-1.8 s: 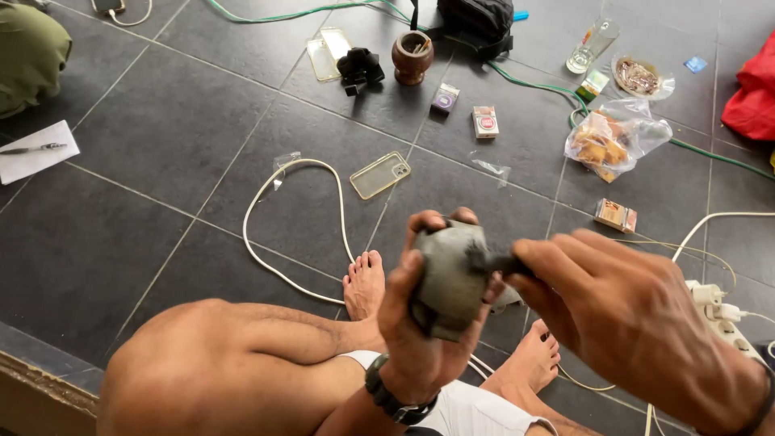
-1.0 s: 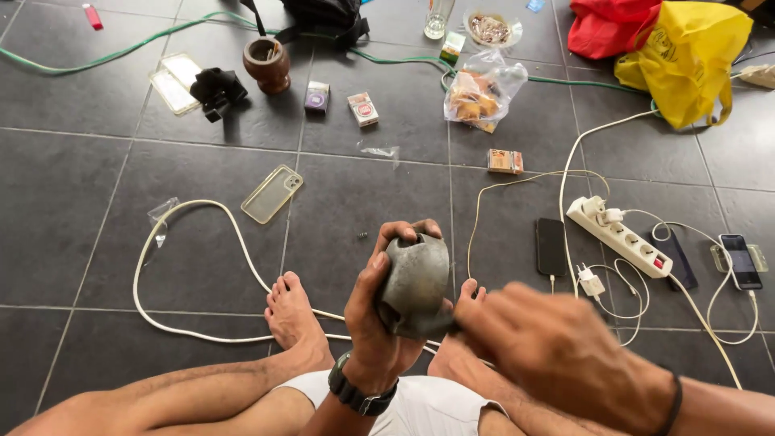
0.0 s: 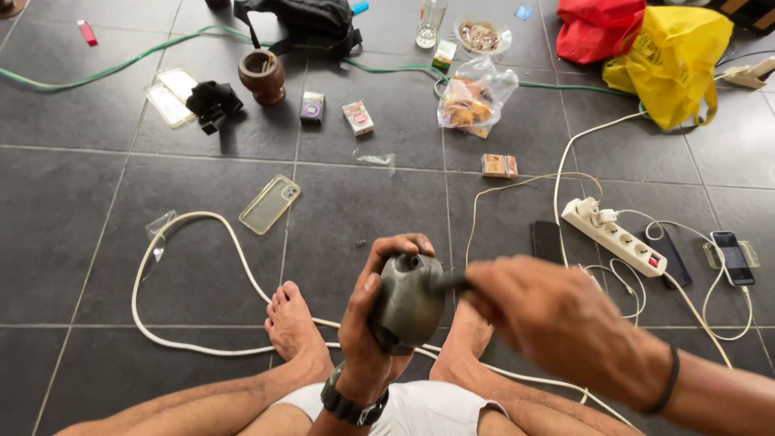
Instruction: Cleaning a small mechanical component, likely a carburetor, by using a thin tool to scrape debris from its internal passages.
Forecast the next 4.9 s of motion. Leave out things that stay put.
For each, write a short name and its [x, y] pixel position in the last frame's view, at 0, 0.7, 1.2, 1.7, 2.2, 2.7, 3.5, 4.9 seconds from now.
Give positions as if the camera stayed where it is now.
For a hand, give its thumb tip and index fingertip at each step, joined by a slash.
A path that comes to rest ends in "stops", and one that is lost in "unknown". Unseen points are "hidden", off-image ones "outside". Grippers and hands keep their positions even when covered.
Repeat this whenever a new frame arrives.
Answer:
gray metal housing: [408, 302] [419, 302] [410, 304] [411, 308] [415, 300] [421, 292] [450, 286] [420, 296]
black wire brush: [458, 282] [440, 347] [439, 336] [453, 296] [459, 289] [462, 306] [485, 306] [473, 276]
left hand: [372, 280]/[412, 256] [385, 279]/[423, 257] [377, 281]/[415, 261] [384, 288]/[421, 267] [387, 282]/[413, 260] [392, 272]/[416, 251] [424, 259]/[444, 244] [388, 274]/[421, 258]
right hand: [471, 299]/[474, 284] [443, 355]/[462, 326] [448, 344]/[463, 337] [465, 309]/[473, 295] [474, 303]/[487, 301] [471, 320]/[494, 320] [507, 318]/[507, 312] [484, 287]/[500, 283]

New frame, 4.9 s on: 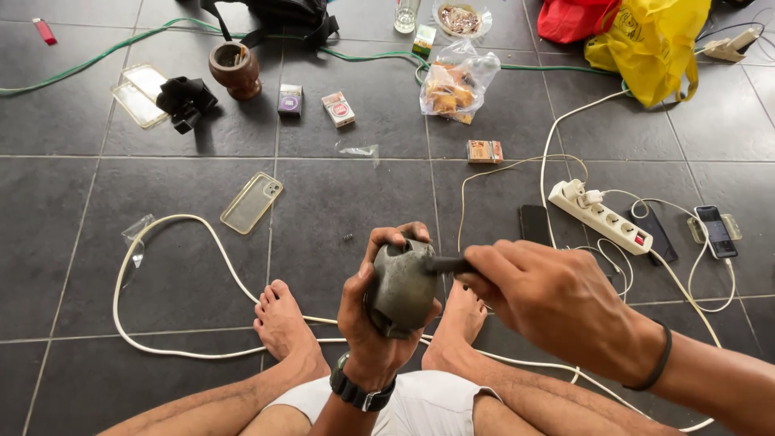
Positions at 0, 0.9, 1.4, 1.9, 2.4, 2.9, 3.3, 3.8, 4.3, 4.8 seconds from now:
gray metal housing: [402, 288] [406, 296] [405, 294] [407, 290] [403, 290] [398, 291] [396, 292] [392, 286] [387, 287] [386, 284]
black wire brush: [457, 264] [445, 288] [451, 277] [440, 310] [430, 325] [426, 327] [443, 273] [433, 278] [426, 290] [415, 320]
left hand: [367, 268]/[401, 249] [370, 277]/[407, 261] [370, 273]/[410, 255] [373, 273]/[409, 253] [372, 275]/[403, 251] [373, 282]/[394, 254] [367, 279]/[394, 252] [363, 272]/[385, 245] stops
right hand: [468, 275]/[483, 269] [465, 301]/[468, 298] [458, 287]/[477, 278] [465, 307]/[466, 309] [443, 320]/[446, 302] [442, 325]/[446, 306] [455, 286]/[468, 278] [450, 294]/[452, 285] [448, 304]/[446, 298] [434, 328]/[434, 315]

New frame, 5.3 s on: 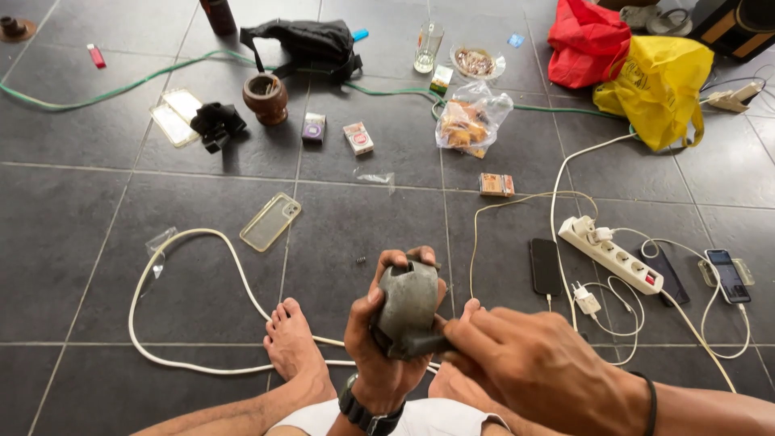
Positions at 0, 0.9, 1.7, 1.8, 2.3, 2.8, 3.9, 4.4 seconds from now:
gray metal housing: [406, 308] [404, 313] [418, 317] [421, 320] [429, 326] [426, 328] [431, 328] [424, 314]
black wire brush: [436, 344] [439, 338] [449, 340] [460, 301] [466, 319] [457, 366] [467, 313] [460, 282]
left hand: [378, 291]/[404, 273] [374, 298]/[402, 281] [393, 298]/[424, 279] [398, 301]/[427, 281] [408, 311]/[436, 287] [413, 317]/[445, 274] [408, 310]/[442, 273] [406, 288]/[422, 271]
right hand: [451, 353]/[463, 344] [451, 350]/[469, 349] [453, 307]/[476, 313] [469, 263]/[473, 262] [485, 267]/[466, 274] [456, 317]/[457, 314] [461, 286]/[470, 288] [468, 241]/[479, 243]

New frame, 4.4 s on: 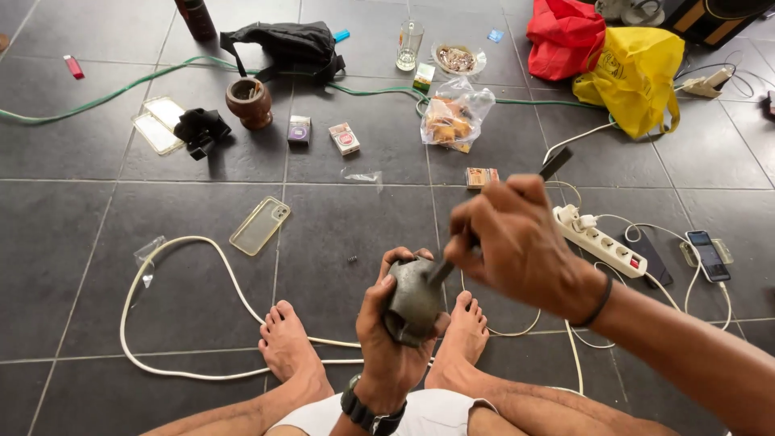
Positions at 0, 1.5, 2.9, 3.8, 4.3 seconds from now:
gray metal housing: [412, 302] [406, 301] [409, 302] [418, 305] [420, 317]
black wire brush: [444, 268] [442, 280] [436, 286] [447, 279] [434, 310]
left hand: [392, 277]/[409, 261] [385, 279]/[400, 262] [390, 280]/[404, 262] [399, 282]/[415, 266] [406, 285]/[415, 269]
right hand: [451, 228]/[460, 228] [442, 242]/[453, 245] [437, 251]/[439, 246] [442, 242]/[453, 236] [421, 271]/[424, 265]

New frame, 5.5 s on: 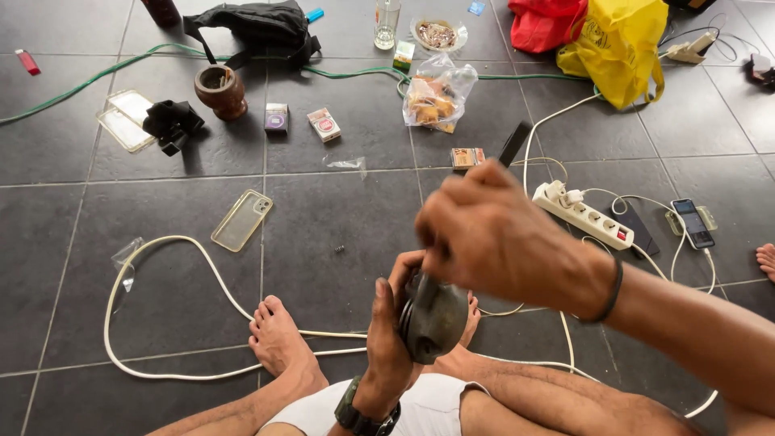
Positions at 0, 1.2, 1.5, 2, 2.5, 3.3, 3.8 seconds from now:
gray metal housing: [434, 316] [427, 321] [426, 315] [417, 326] [418, 316] [399, 299] [396, 294]
black wire brush: [429, 286] [430, 311] [431, 291] [430, 333] [425, 311] [422, 310] [427, 275]
left hand: [383, 278]/[443, 264] [369, 280]/[424, 244] [367, 285]/[422, 257] [373, 278]/[425, 260] [371, 282]/[413, 252] [374, 283]/[393, 245] [370, 270]/[387, 250]
right hand: [423, 243]/[430, 240] [401, 267]/[419, 261] [413, 244]/[427, 243] [400, 293]/[409, 282] [408, 262]/[435, 265] [417, 265]/[437, 269] [431, 228]/[449, 237]

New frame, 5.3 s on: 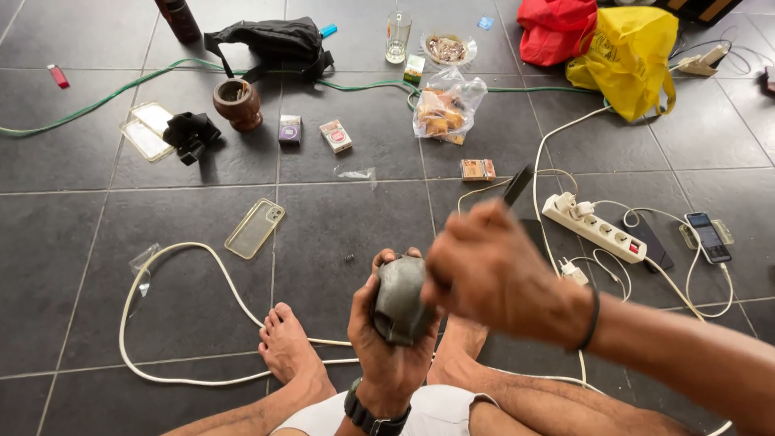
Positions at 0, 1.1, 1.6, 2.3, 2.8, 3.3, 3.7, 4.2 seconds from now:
gray metal housing: [403, 300] [409, 305] [409, 308] [408, 311] [410, 314] [415, 321] [421, 325] [427, 321]
black wire brush: [426, 312] [434, 281] [433, 287] [436, 301] [445, 279] [432, 309] [433, 301] [438, 288]
left hand: [375, 277]/[388, 262] [383, 281]/[398, 268] [380, 288]/[398, 272] [376, 294]/[401, 272] [381, 297]/[404, 278] [390, 305]/[413, 284] [396, 313]/[418, 287] [406, 302]/[424, 284]
right hand: [427, 269]/[442, 274] [440, 245]/[452, 245] [439, 247]/[448, 248] [439, 262]/[452, 261] [447, 240]/[465, 241] [438, 261]/[446, 267] [440, 256]/[449, 258] [440, 239]/[457, 246]

